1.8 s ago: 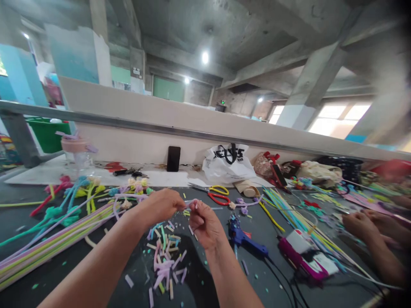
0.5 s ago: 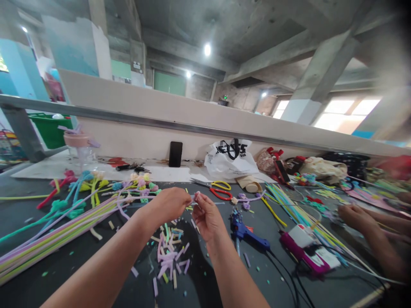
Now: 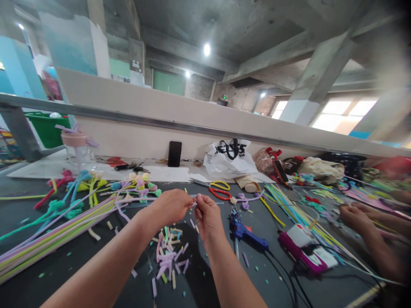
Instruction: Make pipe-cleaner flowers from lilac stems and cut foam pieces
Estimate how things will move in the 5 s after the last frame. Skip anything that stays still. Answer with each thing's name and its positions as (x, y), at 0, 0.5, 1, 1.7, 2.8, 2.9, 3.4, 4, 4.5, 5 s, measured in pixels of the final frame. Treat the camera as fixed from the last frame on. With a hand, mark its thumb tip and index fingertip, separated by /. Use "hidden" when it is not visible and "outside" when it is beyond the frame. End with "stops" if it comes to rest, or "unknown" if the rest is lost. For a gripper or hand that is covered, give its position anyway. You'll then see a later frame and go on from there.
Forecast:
lilac pipe-cleaner flower stem: (194, 200) (193, 200) (181, 207) (184, 200) (169, 216) (167, 217) (168, 212) (166, 215) (159, 220) (164, 214)
left hand: (189, 205)/(187, 212) (188, 210)/(188, 216) (178, 201)/(178, 204) (182, 195)/(184, 200) (168, 215)/(175, 212) (167, 216)/(173, 218) (157, 219)/(165, 221) (164, 225)/(163, 236) (156, 218)/(156, 225) (160, 221)/(165, 227)
right hand: (197, 195)/(197, 200) (193, 199)/(194, 203) (181, 206)/(183, 212) (184, 205)/(185, 207) (173, 215)/(176, 219) (171, 218)/(174, 222) (171, 215)/(171, 218) (166, 214)/(165, 216) (160, 226)/(164, 228) (167, 214)/(167, 215)

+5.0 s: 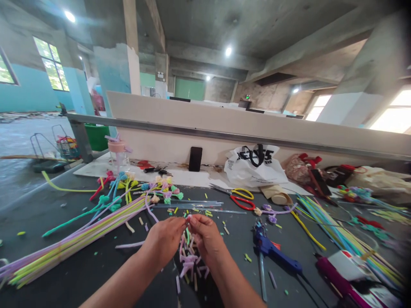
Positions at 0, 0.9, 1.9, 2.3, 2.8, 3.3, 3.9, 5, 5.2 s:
lilac pipe-cleaner flower stem: (187, 219) (187, 219) (188, 265) (189, 265) (188, 269) (187, 274) (185, 268) (186, 239) (184, 240)
left hand: (184, 226)/(188, 231) (187, 221)/(187, 219) (186, 225)/(184, 231) (188, 226)/(189, 227) (183, 225)/(184, 230) (183, 223)/(183, 228) (184, 224)/(182, 229) (182, 234)/(186, 241) (182, 227)/(180, 233)
right hand: (190, 219)/(190, 220) (188, 220)/(189, 222) (188, 231)/(188, 234) (188, 229)/(190, 231) (183, 229)/(186, 233) (182, 229)/(184, 233) (183, 229)/(187, 233) (190, 238)/(190, 239) (183, 243)/(186, 245)

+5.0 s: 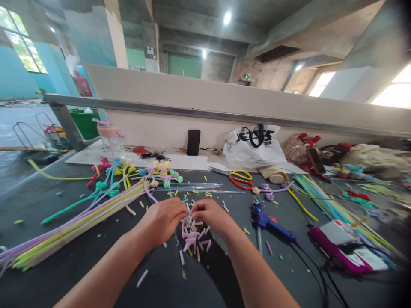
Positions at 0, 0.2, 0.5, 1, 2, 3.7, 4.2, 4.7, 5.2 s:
lilac pipe-cleaner flower stem: (188, 218) (186, 219) (187, 204) (176, 229) (188, 203) hidden (196, 212) (200, 213) (185, 244)
left hand: (185, 214)/(188, 220) (183, 207)/(183, 213) (186, 210)/(182, 220) (188, 212)/(197, 207) (176, 206)/(187, 205) (189, 220)/(197, 223) (206, 257)/(213, 276) (230, 292)/(234, 282) (193, 204)/(188, 213)
right hand: (193, 217)/(193, 217) (186, 222)/(189, 223) (190, 206)/(192, 210) (203, 195)/(204, 199) (197, 204)/(199, 206) unknown

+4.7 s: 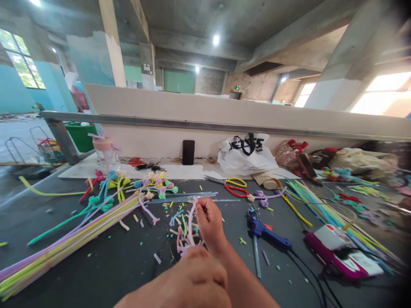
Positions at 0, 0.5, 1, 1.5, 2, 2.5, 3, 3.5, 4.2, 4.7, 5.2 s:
lilac pipe-cleaner flower stem: (191, 224) (178, 258) (160, 263) (147, 265) (147, 272) (149, 275) (146, 275) (140, 277) (126, 285) (132, 279) (130, 280)
left hand: (216, 304)/(223, 294) (185, 215)/(181, 224) (186, 216)/(178, 227) (179, 218)/(173, 229) (173, 220)/(174, 226) (170, 222)/(171, 230) (170, 219)/(171, 226) (176, 221)/(171, 233) (175, 226)/(171, 234) stops
right hand: (198, 205)/(196, 211) (186, 215)/(183, 221) (185, 217)/(184, 224) (182, 215)/(176, 212) (180, 223)/(180, 224) (181, 224)/(182, 228) (181, 219)/(181, 224) (178, 224)/(178, 225) (179, 227)/(182, 234) stops

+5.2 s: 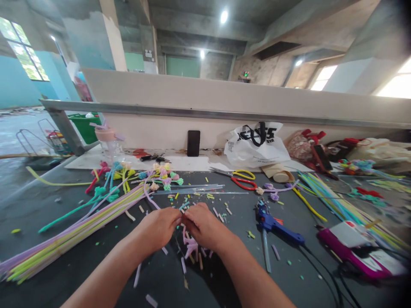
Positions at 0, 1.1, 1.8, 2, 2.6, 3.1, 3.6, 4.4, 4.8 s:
lilac pipe-cleaner flower stem: (138, 271) (142, 262) (161, 260) (163, 255) (160, 260) (158, 263) (154, 262) (170, 260) (165, 261)
left hand: (179, 219)/(178, 228) (179, 217)/(176, 229) (186, 212)/(180, 223) (185, 208)/(185, 222) (191, 217)/(183, 229) (192, 221)/(187, 233) (195, 220)/(193, 233) (194, 224)/(186, 236) (192, 215)/(182, 229)
right hand: (185, 221)/(186, 228) (186, 219)/(183, 225) (187, 214)/(186, 222) (191, 211)/(189, 219) (192, 220)/(191, 227) (192, 220)/(195, 229) (195, 216)/(195, 228) (193, 219)/(198, 225) (195, 206)/(197, 218)

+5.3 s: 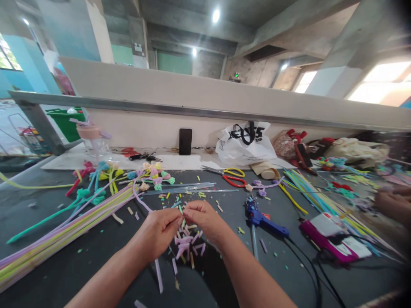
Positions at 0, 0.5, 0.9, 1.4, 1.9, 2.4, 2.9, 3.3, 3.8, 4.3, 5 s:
lilac pipe-cleaner flower stem: (157, 265) (164, 263) (173, 263) (192, 230) (180, 255) (174, 259) (180, 264) (175, 263) (165, 257) (163, 246) (167, 273)
left hand: (184, 219)/(176, 234) (187, 216)/(181, 230) (189, 216)/(187, 229) (194, 232)/(199, 248) (180, 214)/(194, 231) (190, 220)/(185, 231) (191, 221)/(191, 236) (189, 225)/(184, 233) (181, 217)/(181, 220) (173, 210)/(175, 210) (176, 230)/(177, 229)
right hand: (182, 214)/(187, 222) (185, 208)/(191, 218) (187, 211)/(191, 218) (209, 196)/(216, 204) (194, 214)/(197, 220) (188, 213)/(192, 220) (188, 218)/(190, 224) (187, 220)/(191, 224) (193, 198)/(194, 208) (207, 193)/(203, 189) (271, 232)/(262, 210)

